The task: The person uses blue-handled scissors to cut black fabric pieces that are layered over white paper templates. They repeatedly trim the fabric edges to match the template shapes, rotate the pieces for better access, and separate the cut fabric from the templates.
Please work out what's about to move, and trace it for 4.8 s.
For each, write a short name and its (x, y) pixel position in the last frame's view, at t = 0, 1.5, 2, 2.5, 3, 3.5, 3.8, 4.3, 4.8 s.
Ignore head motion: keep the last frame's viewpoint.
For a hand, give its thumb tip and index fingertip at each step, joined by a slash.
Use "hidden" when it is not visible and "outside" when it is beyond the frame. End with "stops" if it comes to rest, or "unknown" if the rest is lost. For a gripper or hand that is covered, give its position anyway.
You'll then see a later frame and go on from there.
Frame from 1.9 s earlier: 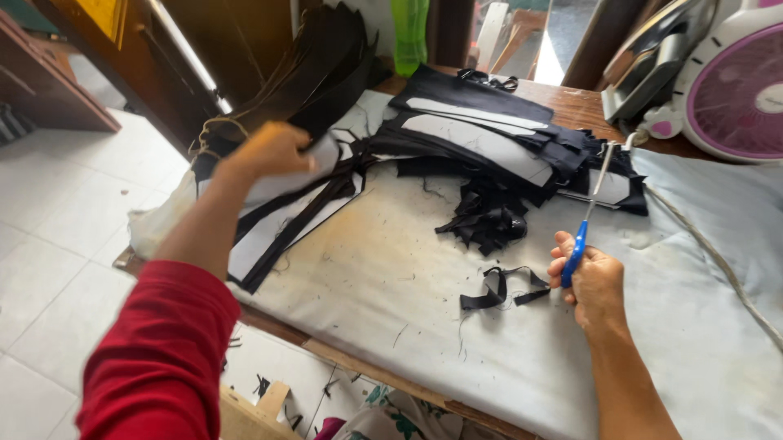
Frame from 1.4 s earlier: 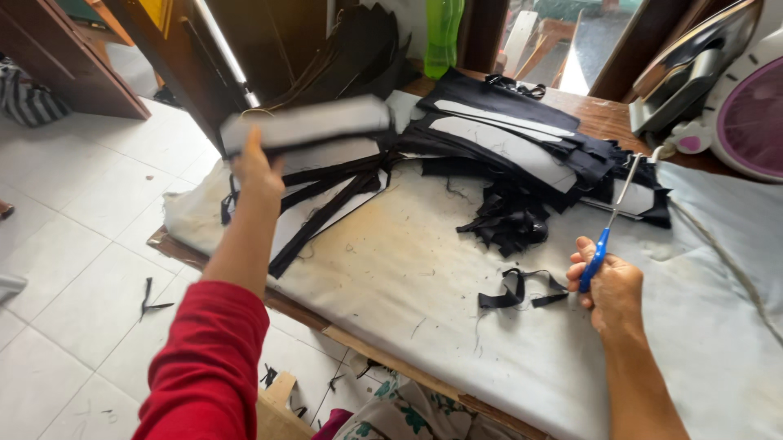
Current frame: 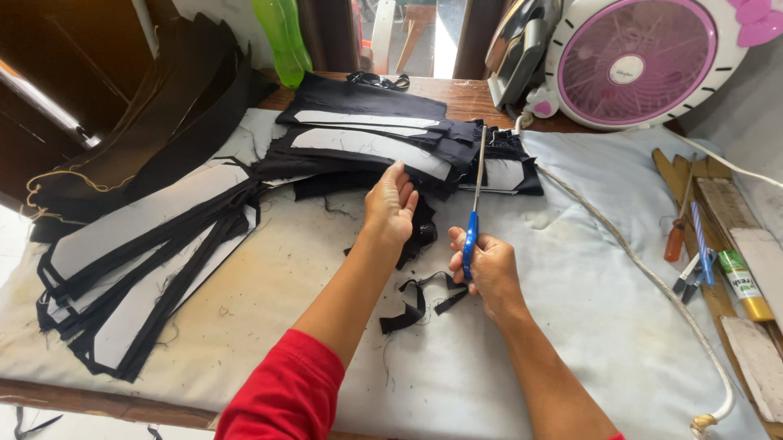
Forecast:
blue-handled scissors: (475, 210) (410, 253) (407, 252) (407, 252) (408, 255) stops
black fabric piece with white template: (371, 150) (306, 218) (285, 213) (287, 211) (289, 212) stops
left hand: (403, 161)/(398, 168) (383, 197)/(391, 199) (355, 187)/(373, 220) (349, 186)/(379, 195) (351, 186)/(371, 222) (363, 193)/(393, 223) (366, 195)/(396, 207) (360, 193)/(390, 200) (363, 193)/(380, 208)
right hand: (451, 225)/(454, 248) (408, 282)/(399, 306) (414, 283)/(401, 307) (409, 281)/(405, 311) (407, 283)/(408, 311) (414, 276)/(409, 306) (412, 275)/(412, 305) (410, 279)/(412, 310) (406, 283)/(412, 310)

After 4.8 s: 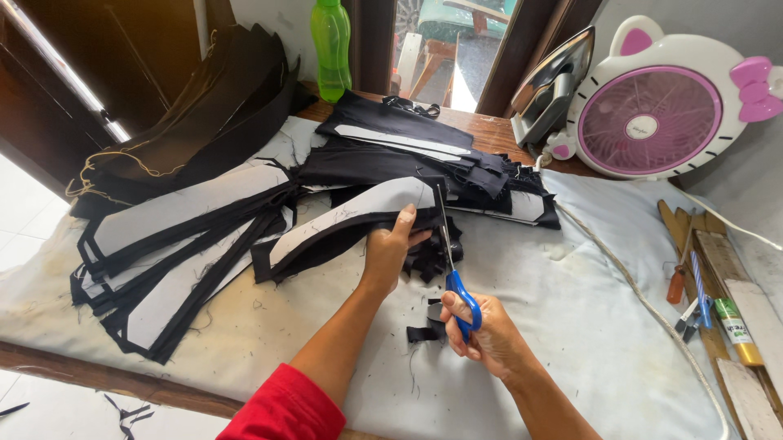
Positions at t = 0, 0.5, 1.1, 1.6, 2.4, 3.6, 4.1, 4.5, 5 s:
blue-handled scissors: (451, 269) (443, 272) (442, 271) (440, 275) (499, 243) (430, 294) stops
black fabric piece with white template: (349, 220) (342, 217) (347, 215) (347, 213) (453, 304) (351, 201) stops
left hand: (413, 207)/(425, 223) (405, 204)/(408, 226) (398, 226)/(366, 233) (396, 226)/(365, 231) (448, 363)/(461, 343) (358, 203)/(334, 216) (362, 200)/(365, 213) (362, 201)/(361, 217) (362, 202)/(345, 221)
right hand: (443, 294)/(446, 321) (437, 299)/(440, 325) (445, 297)/(439, 325) (437, 301)/(439, 330) (493, 264)/(468, 273) (446, 332)/(450, 348) (439, 332)/(452, 350) stops

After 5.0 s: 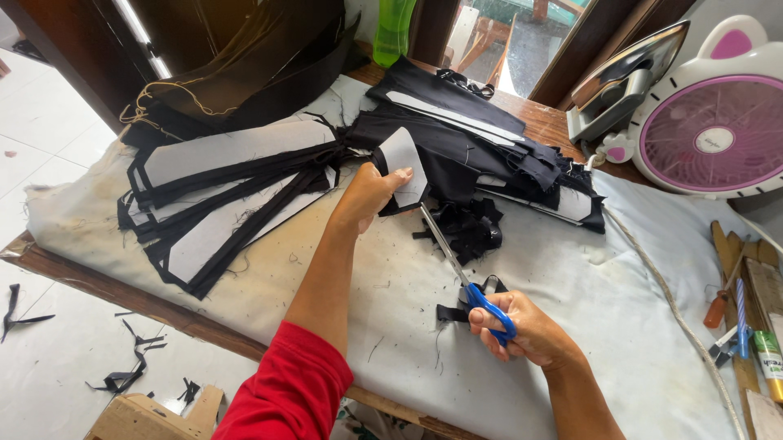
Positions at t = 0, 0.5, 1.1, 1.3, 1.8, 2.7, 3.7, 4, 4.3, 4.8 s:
blue-handled scissors: (462, 279) (463, 279) (473, 270) (528, 236) (532, 237) (536, 238) (475, 263) (474, 263) (473, 265) (518, 245)
black fabric piece with white template: (401, 169) (402, 169) (403, 165) (449, 175) (466, 235) (401, 295) (373, 273) (371, 273) (372, 270) (384, 289)
left hand: (412, 171)/(392, 187) (412, 170)/(392, 188) (413, 164)/(388, 170) (461, 194)/(458, 168) (463, 182)/(458, 172) (483, 242)/(479, 233) (448, 210)/(434, 207) (446, 209)/(437, 204) (441, 205)/(425, 203) (462, 243)/(460, 231)
right hand: (467, 315)/(479, 334) (466, 315)/(478, 334) (477, 304)/(480, 324) (514, 263)/(495, 261) (509, 280)/(501, 276) (525, 261)/(508, 272) (479, 289)/(459, 314) (473, 288)/(463, 316) (468, 290)/(465, 318) (505, 261)/(482, 278)

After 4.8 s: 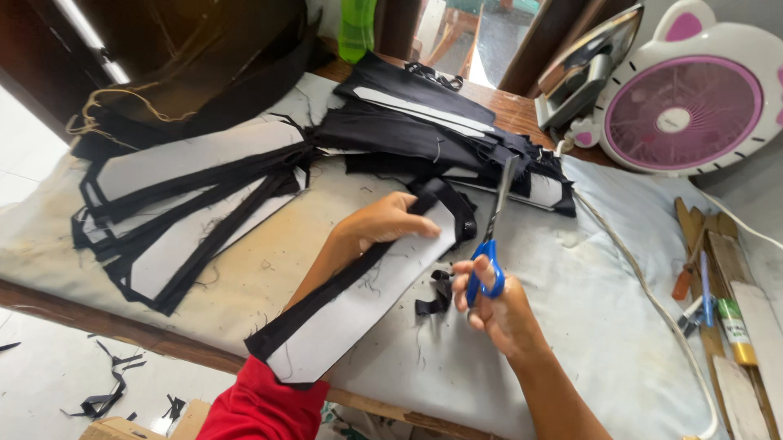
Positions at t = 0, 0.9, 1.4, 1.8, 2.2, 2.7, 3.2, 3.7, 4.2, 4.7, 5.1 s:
blue-handled scissors: (491, 235) (575, 245) (569, 229) (457, 250) (450, 252) (460, 247) (464, 243) (463, 246) (471, 241) stops
black fabric piece with white template: (361, 288) (445, 221) (435, 213) (357, 177) (366, 181) (378, 184) (379, 188) (377, 188) (380, 191) stops
left hand: (436, 236)/(433, 225) (428, 211)/(490, 191) (480, 228)/(496, 249) (402, 165)/(411, 164) (412, 169)/(424, 196) (425, 180)/(431, 196) (428, 190)/(402, 216) (426, 187)/(421, 216) (435, 198)/(429, 228) (435, 198)/(418, 224) (438, 204)/(418, 227)
right hand: (479, 252)/(458, 270) (524, 251)/(528, 253) (518, 246)/(523, 248) (459, 284)/(440, 299) (451, 283)/(440, 304) (460, 274)/(446, 295) (466, 271)/(449, 292) (458, 271)/(454, 297) (466, 266)/(453, 292) stops

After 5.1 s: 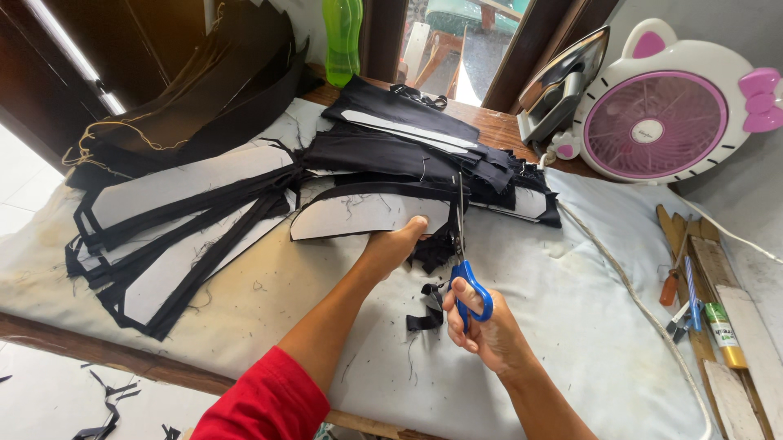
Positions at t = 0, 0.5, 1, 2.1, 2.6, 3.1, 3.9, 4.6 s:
blue-handled scissors: (462, 257) (451, 263) (428, 282) (425, 289) (434, 280) (455, 258) (540, 240) (547, 235)
black fabric piece with white template: (372, 213) (346, 199) (315, 181) (317, 182) (313, 178) (77, 191) (187, 187) (187, 187)
stack of black fabric pieces with white templates: (415, 136) (415, 136) (415, 136) (415, 136) (415, 136) (415, 136) (416, 138) (434, 117)
left hand: (425, 221)/(407, 245) (394, 199)/(400, 206) (357, 185)/(376, 197) (358, 191)/(377, 202) (354, 184)/(369, 195) (188, 123)/(186, 130) (448, 167)/(461, 151) (426, 112)/(424, 93)
right hand: (456, 280)/(447, 309) (452, 287)/(440, 315) (431, 314)/(436, 338) (424, 321)/(438, 343) (432, 309)/(441, 336) (450, 279)/(447, 303) (510, 248)/(502, 267) (516, 245)/(509, 270)

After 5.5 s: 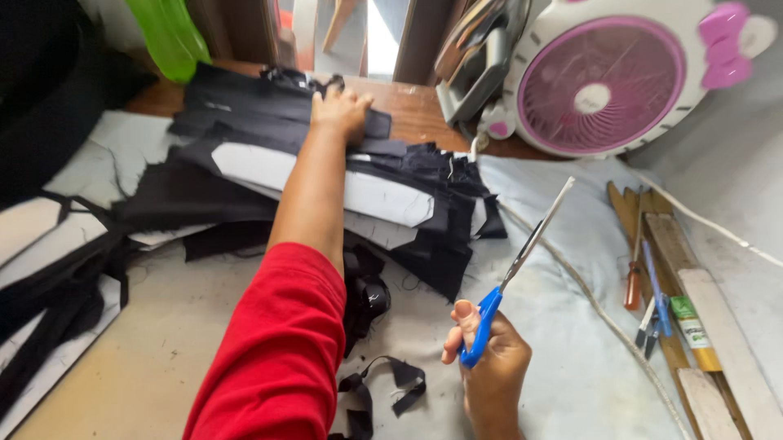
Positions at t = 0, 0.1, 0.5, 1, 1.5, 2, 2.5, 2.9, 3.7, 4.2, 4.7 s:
blue-handled scissors: (505, 281) (498, 282) (471, 276) (451, 299) (425, 322) (447, 306) (360, 359) (345, 376) (341, 385) (338, 390) (336, 395)
black fabric piece with white template: (281, 104) (282, 103) (318, 142) outside outside outside (157, 375) (115, 357) (139, 367) (142, 364) (125, 370)
left hand: (356, 126)/(371, 100) (357, 128)/(370, 107) (342, 127)/(342, 116) (74, 324)/(135, 258) (147, 324)/(197, 262) outside/(388, 398) (240, 295)/(277, 256) (227, 285)/(245, 257) (258, 295)/(275, 273) (255, 292)/(275, 273) (253, 292)/(264, 274)
right hand: (461, 308)/(451, 317) (461, 310)/(451, 310) (436, 298)/(427, 307) (408, 342)/(398, 320) (374, 398)/(364, 357) (404, 372)/(401, 341) (365, 422)/(352, 417) (359, 425)/outside (347, 432)/outside (338, 436)/outside outside

